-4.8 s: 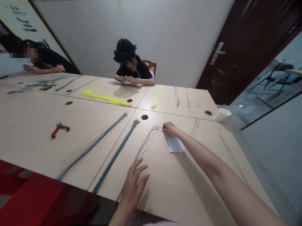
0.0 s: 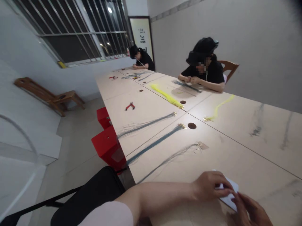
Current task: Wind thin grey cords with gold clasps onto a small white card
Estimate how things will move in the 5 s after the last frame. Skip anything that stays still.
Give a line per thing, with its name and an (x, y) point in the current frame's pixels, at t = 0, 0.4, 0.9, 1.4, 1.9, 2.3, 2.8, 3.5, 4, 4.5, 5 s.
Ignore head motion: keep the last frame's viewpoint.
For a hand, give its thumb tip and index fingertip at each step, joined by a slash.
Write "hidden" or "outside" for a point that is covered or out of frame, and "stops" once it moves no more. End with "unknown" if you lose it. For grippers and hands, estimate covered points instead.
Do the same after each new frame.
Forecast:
thin grey cord with gold clasp: (233, 193) (236, 181) (239, 181) (239, 182) (240, 185) stops
left hand: (234, 194)/(233, 191) (236, 182)/(235, 183) (235, 181)/(238, 179) (236, 182)/(236, 181) (236, 183)/(237, 183) stops
right hand: (235, 197)/(238, 193) (241, 187)/(238, 185) (244, 187)/(241, 186) (245, 188)/(242, 188) (247, 189)/(243, 189) (247, 190)/(243, 190) (248, 190)/(244, 190) (246, 189)/(243, 190) (245, 189)/(242, 190) stops

